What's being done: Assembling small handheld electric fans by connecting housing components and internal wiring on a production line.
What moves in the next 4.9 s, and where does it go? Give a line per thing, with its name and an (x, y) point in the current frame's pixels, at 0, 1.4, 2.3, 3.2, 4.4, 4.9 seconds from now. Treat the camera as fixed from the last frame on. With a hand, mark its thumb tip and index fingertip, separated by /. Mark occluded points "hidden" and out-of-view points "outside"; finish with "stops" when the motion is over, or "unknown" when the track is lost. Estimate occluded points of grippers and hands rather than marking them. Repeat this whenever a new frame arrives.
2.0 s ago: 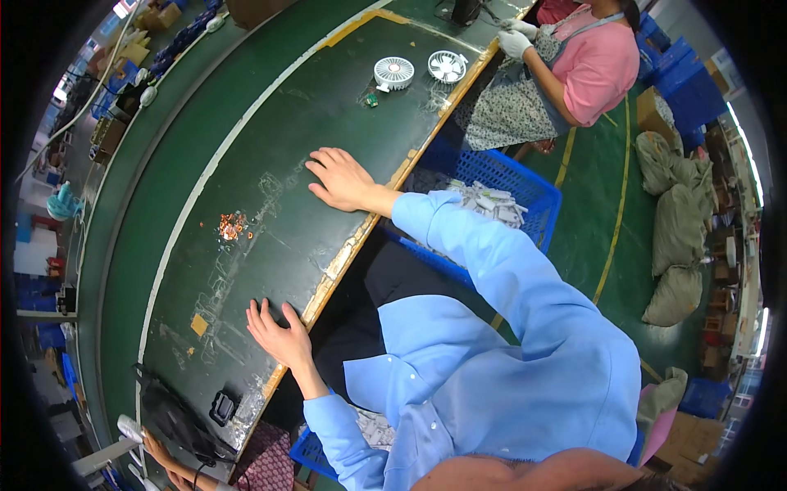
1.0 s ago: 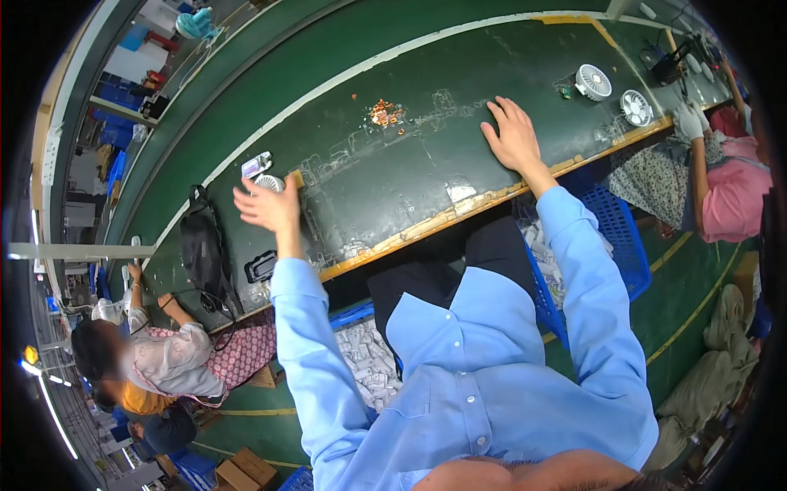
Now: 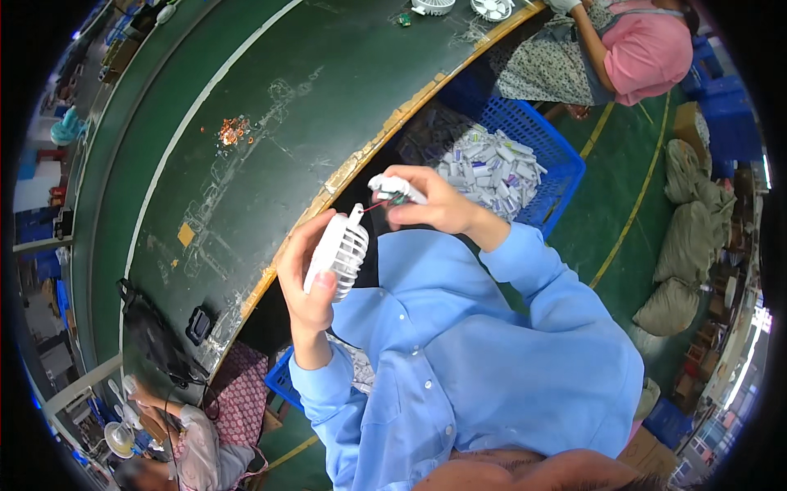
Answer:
white fan head with wired circuit board: (337, 255) hidden hidden (336, 255) (391, 33) (410, 27)
white fan head with wired circuit board: hidden hidden hidden (180, 260) (188, 248) (193, 236)
white handle shell with battery: (398, 189) (439, 252) (435, 285) hidden hidden hidden
white handle shell with battery: hidden hidden hidden (152, 265) (152, 265) (272, 165)
left hand: (332, 272)/(330, 211) (390, 281)/(392, 263) (390, 270)/(392, 262) (351, 272)/(347, 262) (207, 244)/(172, 248) (195, 276)/(183, 220)
right hand: (390, 223)/(374, 198) (434, 199)/(445, 236) (400, 272)/(415, 288) (485, 205)/(492, 198) (392, 52)/(386, 30) (405, 45)/(415, 20)

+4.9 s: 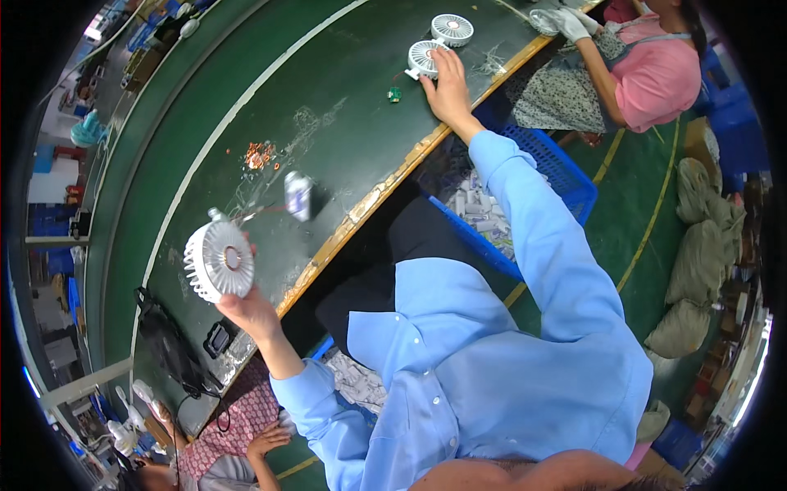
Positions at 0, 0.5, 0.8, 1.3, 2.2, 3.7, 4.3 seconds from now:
white fan head with wired circuit board: (220, 260) (289, 304) (290, 296) (303, 293) (318, 316) hidden hidden
white handle shell with battery: (298, 195) (357, 292) (366, 252) (374, 291) (384, 311) (406, 366) (437, 370)
left hand: (222, 298)/(208, 243) (238, 340)/(262, 264) (226, 329)/(284, 245) (245, 311)/(280, 256) (304, 305)/(313, 279) (388, 341)/(382, 340) (414, 354)/(410, 349)
right hand: (423, 77)/(433, 52) (414, 71)/(452, 38) (418, 71)/(453, 40) (380, 294)/(365, 290) (374, 280)/(361, 259) (393, 325)/(408, 330) (416, 350)/(428, 360)

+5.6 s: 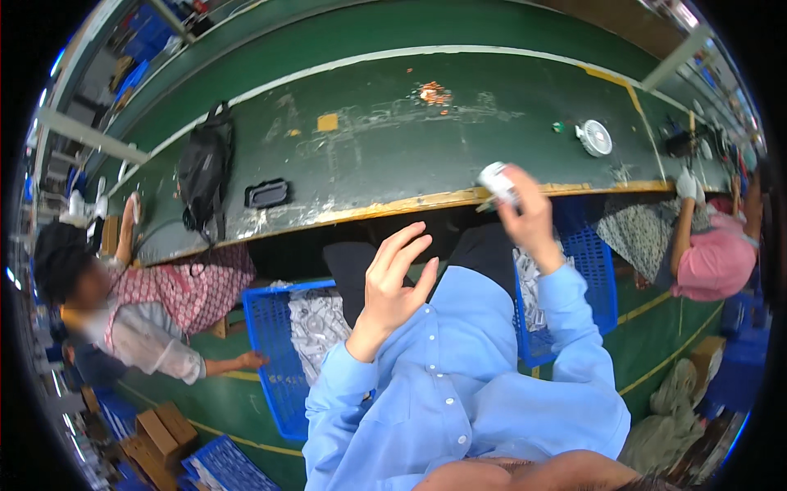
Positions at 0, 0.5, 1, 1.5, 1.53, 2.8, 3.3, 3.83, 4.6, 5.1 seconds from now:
white fan head with wired circuit board: (498, 183) (599, 122) (625, 124) stops
white fan head with wired circuit board: hidden hidden hidden hidden hidden hidden hidden hidden (315, 112) (342, 125)
white handle shell with battery: hidden hidden hidden hidden hidden hidden hidden hidden (376, 110) (374, 155)
blue plastic crate of white shells: (301, 350) (301, 350) (321, 359) (332, 358) (332, 358) (329, 363) (314, 353) stops
left hand: (431, 261)/(428, 238) (344, 327)/(339, 326) (373, 369)/(367, 378) (382, 374)/(382, 382) (382, 374)/(382, 381) (379, 354)/(378, 361) (316, 311)/(314, 310) (289, 206)/(286, 199) (369, 128)/(358, 105) (375, 131)/(353, 122)
right hand: (501, 200)/(505, 172) (586, 130)/(588, 111) (434, 128)/(425, 108) (427, 135)/(424, 117) (428, 135)/(424, 117) (438, 136)/(434, 121) (420, 147)/(420, 129) (415, 149)/(418, 133) (513, 263)/(513, 250) (437, 173)/(437, 150)

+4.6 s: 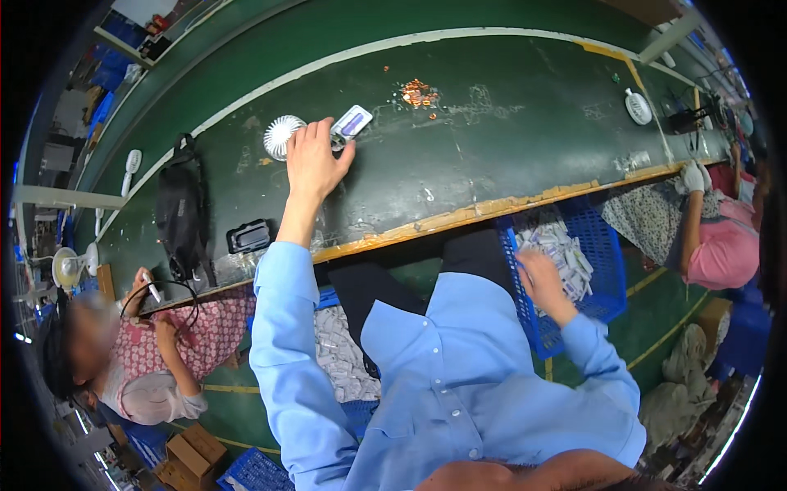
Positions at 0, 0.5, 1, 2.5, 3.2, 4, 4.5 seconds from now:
white fan head with wired circuit board: (284, 136) (290, 190) (320, 439) (507, 324) (513, 334) (497, 259) (592, 98)
white handle shell with battery: (352, 123) (357, 181) (417, 297) (527, 359) (551, 363) hidden hidden
left hand: (347, 144)/(331, 120) (354, 156)/(327, 146) (421, 295)/(391, 273) (491, 344)/(494, 337) (491, 343)/(491, 339) (482, 284)/(479, 270) (329, 352)/(320, 352)
right hand: (519, 270)/(519, 257) (431, 202)/(428, 176) (422, 264)/(415, 275) (504, 346)/(508, 361) (542, 354)/(551, 366) (479, 268)/(491, 235) (591, 111)/(599, 90)

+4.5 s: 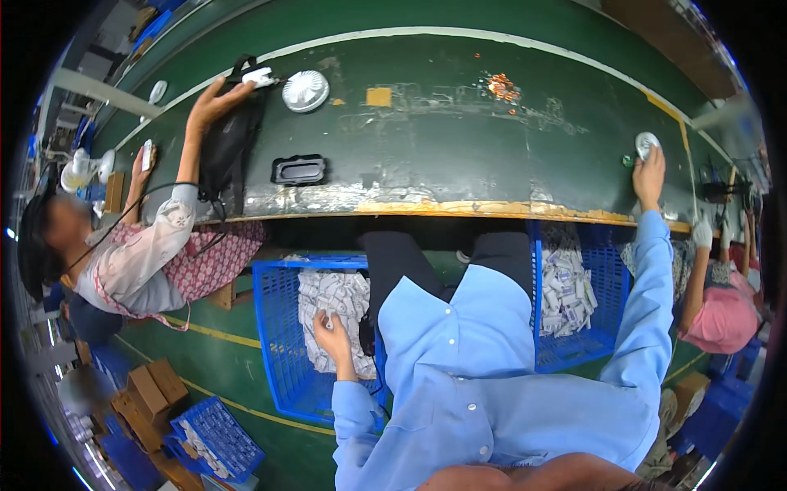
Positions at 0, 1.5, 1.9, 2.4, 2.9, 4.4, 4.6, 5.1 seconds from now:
white fan head with wired circuit board: (305, 91) (571, 204) (461, 250) (477, 273) (495, 301) (421, 254) (540, 293) (564, 201)
white handle shell with battery: hidden (609, 214) (524, 340) (526, 345) (527, 356) (578, 294) hidden hidden
left hand: (333, 314)/(323, 312) (585, 272)/(579, 168) (439, 236)/(436, 218) (504, 322)/(513, 312) (500, 327)/(506, 321) (503, 291)/(505, 273) (554, 281)/(566, 264) (554, 199)/(560, 181)
right hand: (641, 157)/(653, 142) (549, 185)/(558, 153) (545, 301)/(530, 320) (516, 311)/(516, 336) (508, 322)/(507, 337) (573, 301)/(583, 285) (526, 294)/(558, 232) (555, 206)/(560, 183)

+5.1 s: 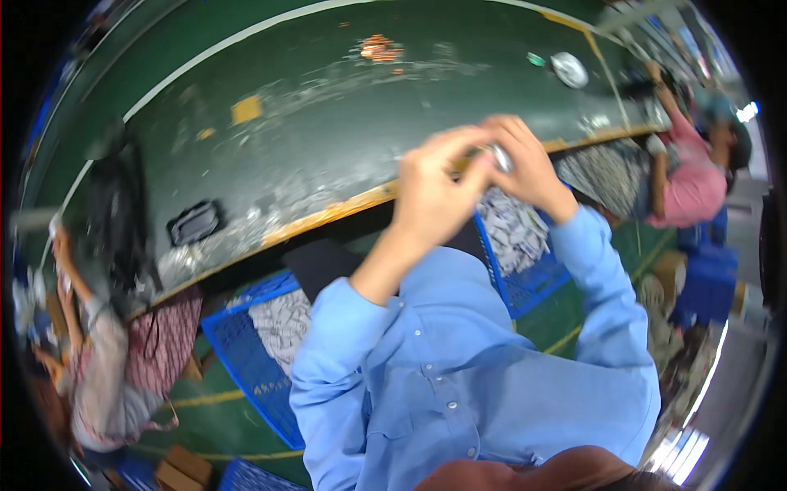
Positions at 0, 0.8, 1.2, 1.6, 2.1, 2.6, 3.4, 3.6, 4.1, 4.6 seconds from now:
white fan head with wired circuit board: (497, 157) (591, 77) (594, 78) (594, 78) hidden hidden hidden hidden hidden hidden
white fan head with wired circuit board: hidden (242, 102) (251, 96) (442, 116) (403, 204) (408, 264) (441, 284) (450, 289) (470, 301) (420, 244)
white handle shell with battery: hidden (202, 105) (317, 91) (410, 97) (471, 225) (502, 263) (524, 313) (538, 333) (546, 314) hidden
left hand: (485, 157)/(486, 135) (253, 113)/(232, 83) (276, 99)/(243, 70) (469, 86)/(430, 29) (365, 168)/(400, 146) (477, 252)/(482, 236) (505, 298)/(501, 292) (520, 313)/(526, 300) (445, 273)/(448, 278) (387, 247)/(377, 214)
right hand: (485, 159)/(484, 134) (540, 81)/(545, 44) (466, 162)/(469, 124) (461, 120)/(486, 72) (534, 199)/(520, 213) (486, 229)/(479, 243) (506, 288)/(506, 300) (525, 303)/(523, 318) (531, 289)/(531, 301) (508, 250)/(521, 206)

